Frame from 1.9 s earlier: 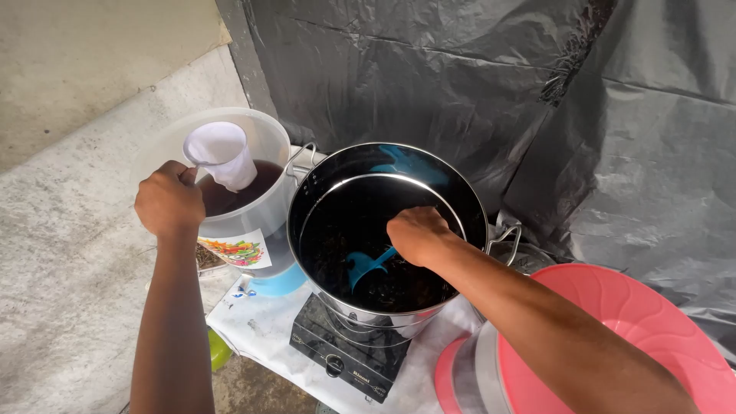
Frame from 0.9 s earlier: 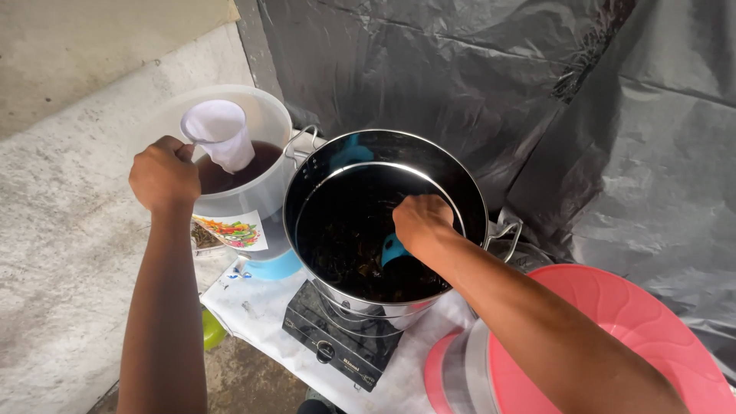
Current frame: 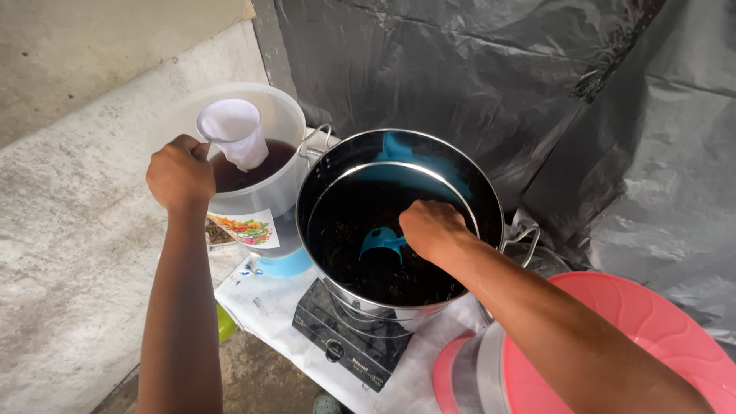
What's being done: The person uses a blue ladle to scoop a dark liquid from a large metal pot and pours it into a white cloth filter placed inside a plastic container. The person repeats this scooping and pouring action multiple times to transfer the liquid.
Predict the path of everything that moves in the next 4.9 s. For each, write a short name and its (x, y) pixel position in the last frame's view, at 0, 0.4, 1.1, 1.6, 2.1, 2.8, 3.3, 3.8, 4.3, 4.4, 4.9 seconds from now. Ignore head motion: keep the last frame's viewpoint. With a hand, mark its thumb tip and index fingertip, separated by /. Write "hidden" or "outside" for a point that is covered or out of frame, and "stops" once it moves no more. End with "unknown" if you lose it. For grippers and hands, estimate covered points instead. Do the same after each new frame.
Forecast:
blue plastic ladle: (391, 243) (396, 229) (399, 237) (399, 239) (410, 258) (381, 267) (377, 245) (405, 242) (419, 275) (418, 278) (376, 275)
right hand: (422, 224)/(424, 246) (427, 222)/(430, 238) (431, 238)/(431, 244) (431, 250)/(428, 249) (435, 257)/(429, 248) (406, 248)/(414, 248) (417, 228)/(423, 236) (437, 235)/(437, 244) (436, 254)/(439, 252) (438, 250)/(440, 252) (405, 258)/(411, 252)

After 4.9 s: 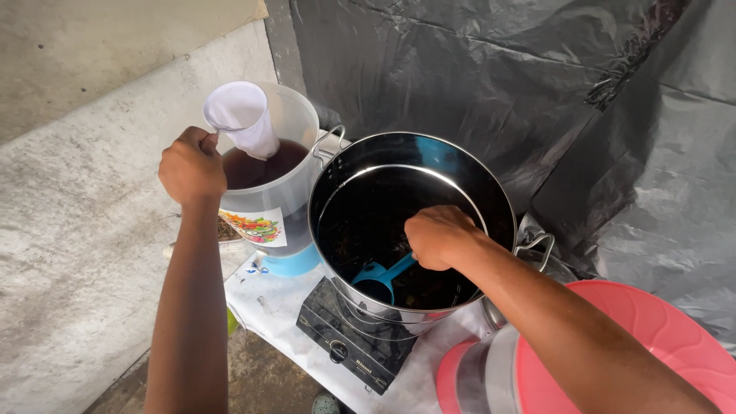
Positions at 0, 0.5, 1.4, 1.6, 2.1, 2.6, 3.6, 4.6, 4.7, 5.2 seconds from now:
blue plastic ladle: (385, 275) (390, 239) (416, 242) (420, 253) (423, 261) (421, 264) (422, 259) (406, 266) (399, 266) (409, 250)
right hand: (415, 258)/(421, 252) (430, 235)/(430, 251) (464, 247)/(446, 255) (466, 254)/(450, 254) (455, 246)/(449, 256) (457, 254)/(452, 262) (458, 266)/(454, 259) (431, 251)/(437, 247) (423, 252)/(431, 245) (444, 244)/(443, 240)

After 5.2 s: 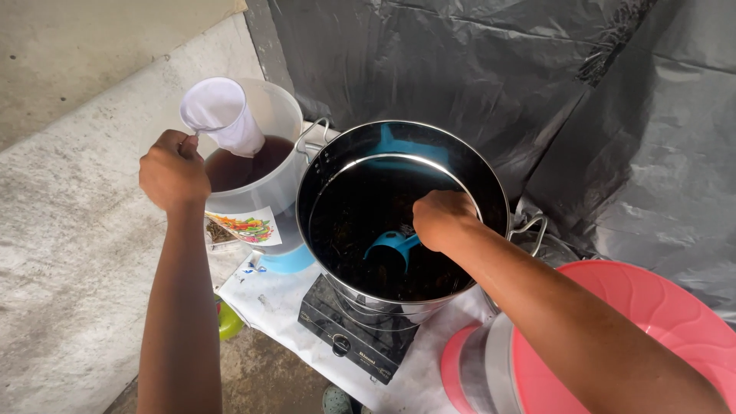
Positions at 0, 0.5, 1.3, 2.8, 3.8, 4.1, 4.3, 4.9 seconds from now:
blue plastic ladle: (401, 244) (417, 247) (397, 273) (406, 234) (387, 277) (366, 263) (366, 252) (388, 237)
right hand: (436, 236)/(436, 232) (452, 237)/(443, 240) (412, 243)/(427, 233) (439, 245)/(450, 245) (401, 263)/(419, 256) (408, 242)/(416, 253) (412, 239)/(420, 250) (442, 228)/(435, 239)

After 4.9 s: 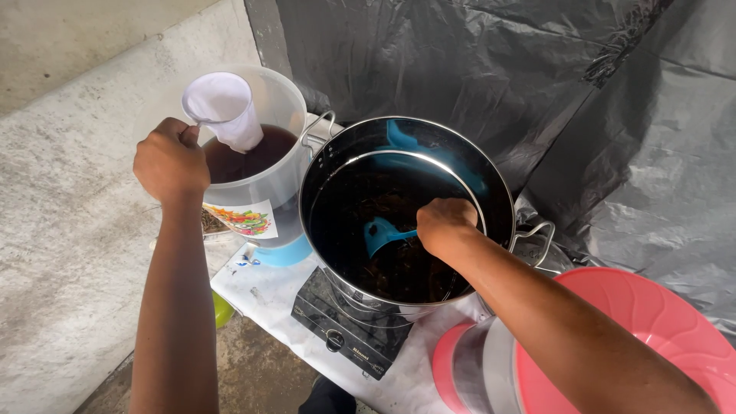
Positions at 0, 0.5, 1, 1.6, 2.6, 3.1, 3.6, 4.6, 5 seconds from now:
blue plastic ladle: (391, 235) (413, 239) (423, 267) (393, 248) (403, 203) (392, 203) (384, 208) (375, 230) (378, 231)
right hand: (447, 228)/(438, 237) (462, 235)/(447, 245) (460, 246)/(452, 250) (445, 227)/(444, 234) (448, 204)/(444, 221) (447, 210)/(435, 238) (430, 228)/(427, 249) (428, 230)/(417, 245) (424, 238)/(414, 245)

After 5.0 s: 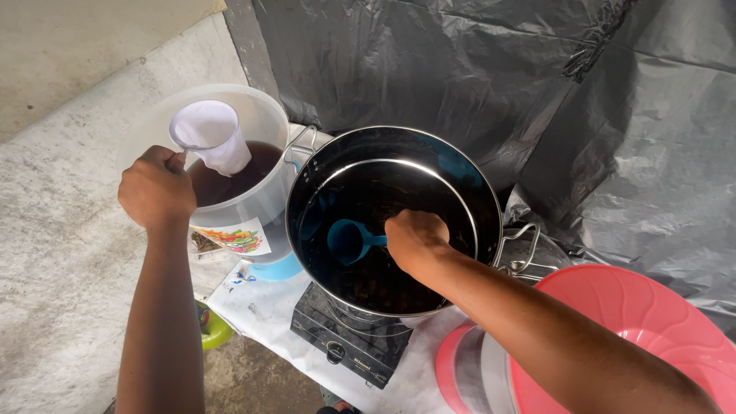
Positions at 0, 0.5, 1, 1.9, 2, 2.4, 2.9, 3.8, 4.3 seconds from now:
blue plastic ladle: (367, 240) (371, 233) (372, 235) (370, 238) (370, 237) (372, 238) (374, 239) (384, 213) (386, 202)
right hand: (414, 244)/(405, 252) (406, 245)/(403, 255) (407, 245)/(405, 255) (408, 240)/(409, 258) (405, 238)/(411, 256) (415, 239)/(419, 244) (436, 231)/(432, 237) (451, 207)/(467, 195) (464, 198)/(471, 180)

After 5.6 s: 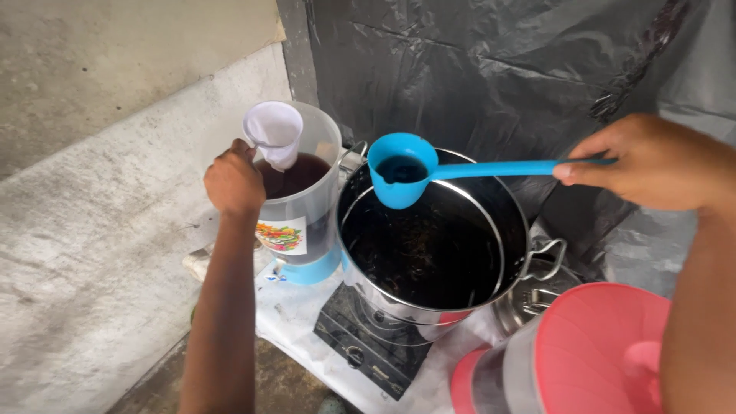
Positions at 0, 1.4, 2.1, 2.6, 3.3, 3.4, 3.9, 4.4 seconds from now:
blue plastic ladle: (439, 171) (309, 79) (299, 85) stops
right hand: (558, 170)/(568, 189) (365, 90)/(384, 91) (363, 106)/(377, 102) (361, 112)/(377, 106) (363, 111)/(378, 100) (363, 111)/(377, 99) (367, 115)/(378, 101) (369, 114)/(380, 101)

